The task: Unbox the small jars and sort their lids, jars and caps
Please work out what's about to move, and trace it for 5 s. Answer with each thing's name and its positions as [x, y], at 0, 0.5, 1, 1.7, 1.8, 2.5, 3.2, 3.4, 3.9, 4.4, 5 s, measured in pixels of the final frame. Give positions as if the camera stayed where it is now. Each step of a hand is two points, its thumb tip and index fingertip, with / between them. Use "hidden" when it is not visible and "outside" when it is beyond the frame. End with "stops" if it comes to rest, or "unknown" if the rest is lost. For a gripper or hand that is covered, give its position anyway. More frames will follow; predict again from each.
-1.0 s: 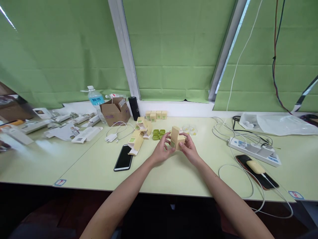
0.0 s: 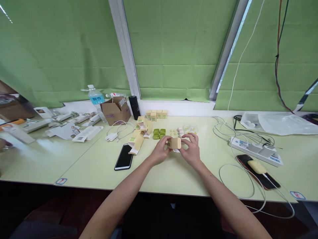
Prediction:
pale yellow carton: [174, 143] [179, 143] [163, 132] [171, 135] [174, 137] [176, 130] [176, 132] [175, 133] [178, 131] stops
green square jar shell: hidden hidden [182, 143] [179, 149] stops
left hand: [171, 149]/[173, 140] [171, 148]/[174, 138] [164, 138]/[160, 131] [165, 134]/[168, 135] [167, 135]/[171, 138] [171, 142]/[165, 132] [172, 142]/[168, 134] [174, 144]/[169, 135] [172, 142]/[169, 136] [168, 141]/[173, 140] [169, 139]/[172, 142]
right hand: [180, 145]/[177, 144] [179, 144]/[181, 141] [182, 140]/[185, 143] [182, 139]/[183, 134] [180, 141]/[180, 132] [174, 135]/[173, 130] [175, 139]/[175, 133] [175, 138]/[176, 133] [179, 134]/[179, 134] [179, 135]/[178, 132] [180, 134]/[182, 131]

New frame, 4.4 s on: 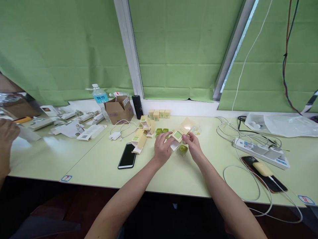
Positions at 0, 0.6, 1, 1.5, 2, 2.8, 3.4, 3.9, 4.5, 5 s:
pale yellow carton: [182, 131] [183, 133] [183, 135] [177, 137] [160, 139] [147, 140] stops
green square jar shell: [183, 149] [183, 149] [183, 149] [183, 149] [183, 149] [183, 149] [182, 147] [181, 147] [182, 141] [167, 132]
small white inner jar: hidden hidden hidden hidden hidden hidden hidden hidden [178, 143] [164, 134]
left hand: [171, 141]/[176, 140] [173, 139]/[176, 142] [175, 139]/[174, 139] [174, 138]/[172, 141] [155, 138]/[153, 140] [140, 138]/[138, 137] [182, 157]/[184, 147] [182, 156]/[179, 149] [181, 145]/[180, 137] [169, 134]/[164, 130]
right hand: [183, 135]/[182, 132] [184, 134]/[186, 131] [182, 137]/[182, 137] [181, 138]/[181, 140] [185, 135]/[184, 133] [190, 134]/[188, 133] [184, 149]/[184, 148] [184, 143]/[182, 145] [185, 138]/[186, 140] [176, 151]/[180, 151]

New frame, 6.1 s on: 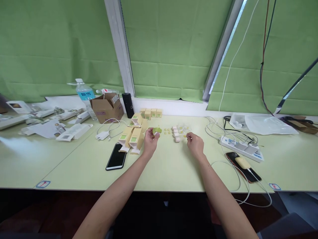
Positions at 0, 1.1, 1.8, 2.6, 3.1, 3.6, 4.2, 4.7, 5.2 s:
green square jar shell: [157, 131] [157, 131] [157, 132] [164, 135] [165, 136] [162, 138] [164, 137] [161, 133] [161, 133]
small white inner jar: [157, 135] [158, 135] [162, 136] [168, 137] [167, 138] [165, 138] [169, 135] [177, 123] [174, 124]
left hand: [159, 133]/[154, 130] [160, 133]/[155, 130] [164, 135]/[155, 132] [167, 138]/[164, 133] [167, 139]/[167, 134] [163, 137]/[166, 136] [167, 140]/[167, 133] [163, 138]/[160, 130] [164, 137]/[160, 129]
right hand: [189, 137]/[186, 137] [187, 139]/[186, 136] [174, 139]/[172, 136] [168, 140]/[166, 133] [168, 141]/[166, 135] [167, 141]/[164, 136] [169, 139]/[168, 134] [177, 125]/[177, 121] [175, 125]/[174, 123]

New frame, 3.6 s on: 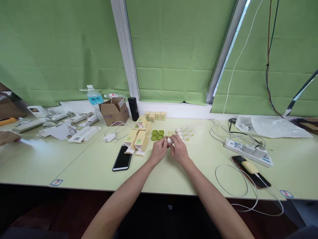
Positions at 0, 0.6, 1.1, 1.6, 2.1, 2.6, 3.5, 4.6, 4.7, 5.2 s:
green square jar shell: [166, 141] [168, 139] [165, 136] [165, 135] [165, 135] [165, 135] [173, 140] [172, 141] stops
small white inner jar: [169, 141] [173, 138] [180, 126] [178, 126] stops
left hand: [167, 139]/[170, 139] [171, 142]/[171, 136] [167, 141]/[164, 132] [167, 140]/[164, 132] [167, 140]/[164, 132] [167, 138]/[164, 131] [169, 141]/[170, 136] [169, 141]/[168, 141] stops
right hand: [171, 144]/[168, 138] [173, 142]/[172, 137] [180, 127]/[181, 124] [179, 127]/[177, 126] [179, 128]/[178, 126] [180, 124]/[177, 123] [172, 145]/[174, 136] [170, 146]/[172, 137] stops

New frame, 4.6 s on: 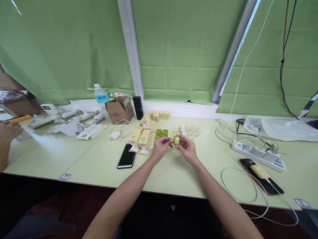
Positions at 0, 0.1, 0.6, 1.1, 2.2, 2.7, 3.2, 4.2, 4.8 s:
green square jar shell: [176, 141] [176, 141] [175, 142] [177, 140] [175, 140] [174, 140] [167, 134] [164, 134] [159, 142]
tiny yellow cap: hidden hidden hidden [173, 139] hidden [178, 138] [185, 137] [173, 139] [173, 139]
left hand: [174, 141]/[173, 141] [174, 141]/[172, 142] [175, 141]/[172, 143] [173, 139]/[172, 139] [174, 140]/[177, 137] [175, 143]/[174, 136] [171, 139]/[167, 132] [166, 139]/[162, 132] [157, 145]/[158, 141]
right hand: [174, 146]/[176, 137] [174, 146]/[175, 137] [174, 146]/[174, 138] [175, 144]/[176, 135] [176, 144]/[177, 136] [179, 141]/[177, 140] [185, 137]/[184, 138] [179, 146]/[176, 148] [173, 154]/[173, 158]

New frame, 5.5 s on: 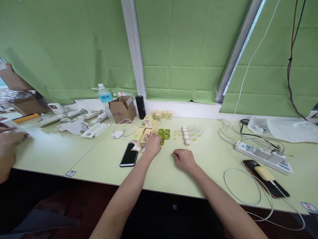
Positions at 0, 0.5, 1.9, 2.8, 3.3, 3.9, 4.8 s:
pale yellow carton: [158, 116] [158, 116] [158, 116] [174, 135] [176, 151] [176, 150] [176, 148]
left hand: [156, 144]/[160, 144] [158, 141]/[161, 139] [164, 120]/[161, 118] [174, 139]/[168, 124] [174, 150]/[176, 140] [176, 159]/[176, 143] [178, 154]/[177, 144]
right hand: [176, 154]/[175, 158] [175, 155]/[174, 158] [173, 158]/[172, 157] [188, 140]/[186, 139] [179, 150]/[175, 143] [180, 147]/[178, 142] [180, 150]/[177, 141]

